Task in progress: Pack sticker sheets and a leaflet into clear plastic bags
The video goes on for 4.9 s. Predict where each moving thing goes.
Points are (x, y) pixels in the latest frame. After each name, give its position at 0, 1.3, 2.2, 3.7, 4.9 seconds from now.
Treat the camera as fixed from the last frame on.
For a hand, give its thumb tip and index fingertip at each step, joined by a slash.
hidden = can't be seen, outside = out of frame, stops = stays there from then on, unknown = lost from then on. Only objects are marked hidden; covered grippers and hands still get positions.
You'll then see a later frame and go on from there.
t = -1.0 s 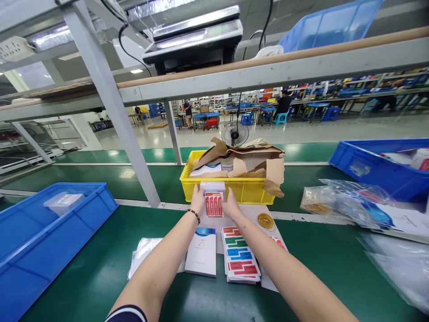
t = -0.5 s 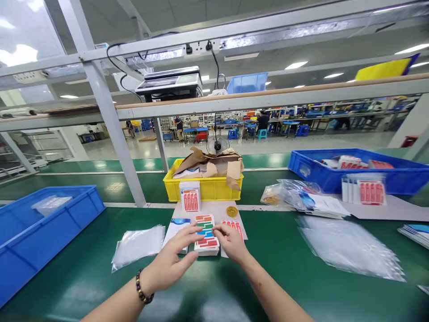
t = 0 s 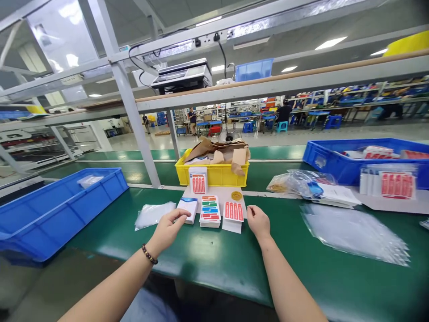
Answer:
clear plastic bag: hidden (174, 224) (183, 212) (175, 231) (176, 206)
white and blue leaflet: (188, 207) (188, 207) (188, 207) (184, 208) (206, 234)
left hand: (185, 216)/(190, 215) (200, 222)/(198, 228) (203, 221)/(198, 230) (202, 246)/(202, 250) (198, 222)/(205, 224)
right hand: (250, 210)/(246, 209) (200, 222)/(198, 221) (204, 228)/(204, 230) (186, 217)/(182, 207) (212, 196)/(214, 196)

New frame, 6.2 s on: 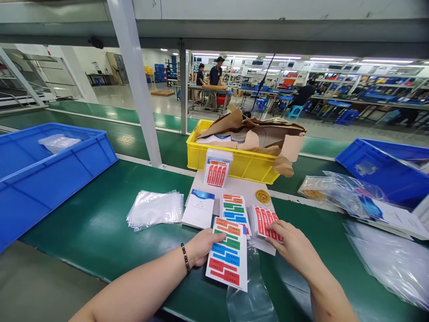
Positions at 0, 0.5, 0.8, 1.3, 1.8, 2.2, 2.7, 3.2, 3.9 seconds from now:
clear plastic bag: (253, 295) (253, 295) (253, 295) (253, 295) (253, 295) (253, 295) (245, 275) (240, 278) (234, 275)
white and blue leaflet: (245, 258) (247, 247) (247, 241) (248, 231) (247, 233) (263, 239) (277, 228) (278, 228) hidden
multicoloured sticker sheet: (227, 253) (225, 254) (226, 272) (227, 229) (222, 233) (234, 231) (254, 209) (256, 213) (229, 257)
red sticker sheet: (267, 223) (235, 233) (226, 245) (227, 258) (222, 264) (231, 258) (246, 235) (249, 240) (223, 276)
left hand: (228, 235)/(232, 235) (218, 217)/(236, 228) (226, 230)/(234, 230) (233, 246)/(237, 240) (234, 252)/(227, 247) (238, 257)/(236, 258) (236, 252)/(239, 256) (237, 257)/(235, 259) (233, 242)/(232, 245)
right hand: (269, 236)/(266, 232) (251, 250)/(239, 240) (237, 264)/(224, 262) (251, 240)/(246, 232) (241, 246)/(246, 247) (254, 240)/(249, 238) (265, 226)/(260, 221) (264, 228)/(259, 226) (240, 258)/(236, 258)

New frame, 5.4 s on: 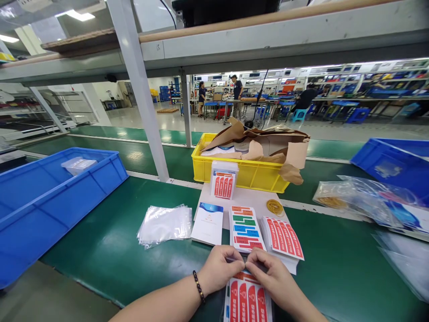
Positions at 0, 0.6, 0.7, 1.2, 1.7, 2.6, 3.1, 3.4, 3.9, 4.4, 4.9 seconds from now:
clear plastic bag: (247, 295) (246, 289) (248, 289) (248, 289) (238, 272) (244, 290) (247, 300) (238, 300) stops
multicoloured sticker sheet: (246, 277) (246, 270) (247, 269) (247, 269) (241, 265) hidden hidden (241, 276) (241, 276) hidden hidden
red sticker sheet: (247, 302) (246, 296) (248, 296) (248, 296) (234, 276) (243, 288) (247, 303) (238, 299) stops
clear plastic bag: hidden hidden hidden hidden hidden hidden hidden (168, 225) (174, 221) (235, 275) (233, 276)
left hand: (245, 265)/(244, 269) (242, 256)/(240, 258) (242, 255)/(239, 256) (237, 253)/(239, 257) outside/(280, 313) outside/(272, 298) outside/(259, 281) (179, 221)/(176, 225) (177, 221)/(175, 230) (242, 255)/(229, 264) (240, 247)/(236, 260)
right hand: (247, 261)/(252, 271) (257, 258)/(263, 269) (258, 257)/(265, 268) (259, 258)/(265, 268) (255, 261)/(257, 269) (259, 258)/(255, 259) (265, 254)/(260, 254) (265, 255)/(261, 257) (262, 258)/(256, 260) (245, 255)/(236, 242) (245, 264)/(234, 249)

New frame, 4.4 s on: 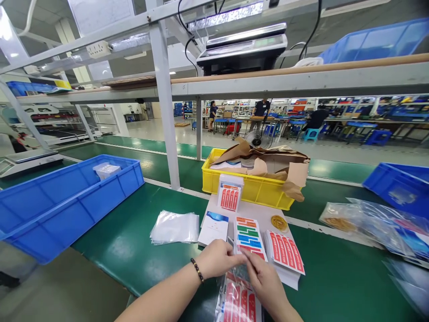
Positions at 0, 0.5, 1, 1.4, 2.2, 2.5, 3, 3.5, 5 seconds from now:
clear plastic bag: (236, 277) (234, 277) (233, 280) (234, 289) (235, 290) (237, 284) (235, 279) (237, 281) (262, 301)
white and blue leaflet: (214, 228) (214, 228) (214, 228) (214, 228) (214, 228) (214, 228) (214, 228) (214, 228) (245, 273)
multicoloured sticker sheet: (249, 237) (249, 237) (249, 237) (249, 237) (249, 237) (249, 237) (249, 237) (249, 237) (246, 228)
left hand: (243, 258)/(232, 267) (242, 252)/(238, 265) (241, 257)/(238, 264) (238, 264)/(237, 275) (240, 269)/(235, 281) (239, 264)/(239, 280) (234, 250)/(236, 255) (234, 274)/(227, 271) (235, 260)/(245, 252)
right hand: (246, 260)/(238, 249) (246, 269)/(236, 255) (241, 269)/(235, 257) (242, 265)/(246, 277) (241, 270)/(246, 286) (247, 258)/(247, 277) (246, 269)/(240, 265) (250, 281)/(263, 294) (255, 222)/(252, 219)

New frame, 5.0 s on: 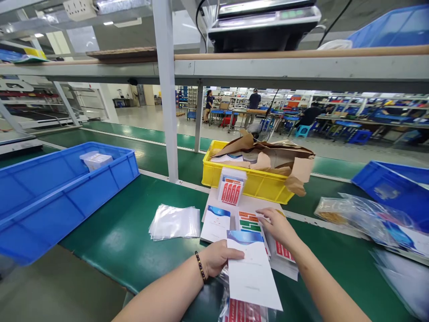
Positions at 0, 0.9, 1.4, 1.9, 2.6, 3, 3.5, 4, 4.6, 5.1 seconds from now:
white and blue leaflet: (251, 268) (268, 281) (265, 276) (266, 275) (266, 274) (266, 277) (267, 277) (268, 278) (266, 277) (265, 261)
multicoloured sticker sheet: (251, 224) (248, 268) (244, 266) (245, 269) (245, 268) (245, 269) (246, 270) (246, 270) (245, 270) (235, 271)
red sticker sheet: (284, 250) (284, 250) (288, 244) (290, 244) (289, 241) (290, 244) (290, 246) (290, 248) (292, 244) (259, 267)
left hand: (245, 258)/(253, 249) (242, 243)/(253, 248) (247, 256)/(249, 251) (249, 257)/(251, 251) (249, 258)/(251, 252) (249, 258)/(252, 251) (251, 259)/(253, 252) (250, 259)/(253, 253) (250, 259)/(252, 253) (241, 242)/(252, 253)
right hand: (261, 218)/(256, 214) (258, 238)/(255, 241) (289, 260)/(286, 250) (293, 260)/(290, 256) (293, 254)/(292, 259) (288, 258)/(295, 266) (290, 246)/(288, 242) (292, 241)/(293, 237) (299, 239)/(299, 239) (263, 247)/(264, 253)

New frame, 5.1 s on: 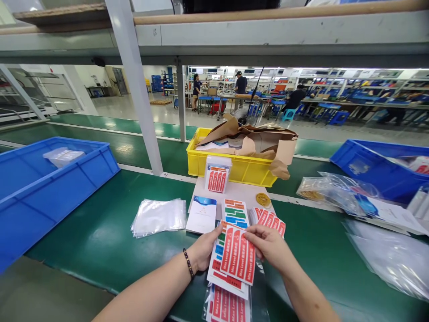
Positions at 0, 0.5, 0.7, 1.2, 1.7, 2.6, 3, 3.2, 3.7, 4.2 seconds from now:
clear plastic bag: (245, 302) (245, 302) (245, 302) (245, 302) (226, 288) (227, 286) (222, 278) (227, 277) (232, 275) (229, 279)
white and blue leaflet: (247, 245) (246, 231) (246, 229) (257, 227) (268, 226) (260, 229) hidden hidden hidden hidden
multicoloured sticker sheet: (219, 258) (225, 279) (224, 277) (222, 222) (251, 213) (242, 220) (234, 259) stops
red sticker sheet: (238, 254) (230, 251) (229, 251) (227, 249) (245, 238) (240, 246) (222, 282) (228, 279) (234, 279) (232, 282)
left hand: (225, 229)/(235, 238) (231, 243)/(236, 239) (229, 240)/(233, 238) (224, 230)/(228, 232) (234, 250)/(236, 250) (231, 250)/(232, 250) (231, 240)/(230, 242) (233, 240)/(230, 236) (231, 243)/(230, 246) (233, 248)/(233, 251)
right hand: (245, 232)/(247, 237) (248, 232)/(243, 224) (244, 242)/(238, 236) (236, 249)/(230, 231) (258, 232)/(253, 226) (252, 235)/(245, 222) (244, 254)/(240, 262) (242, 251)/(235, 253) (240, 246)/(238, 245) (233, 245)/(237, 253)

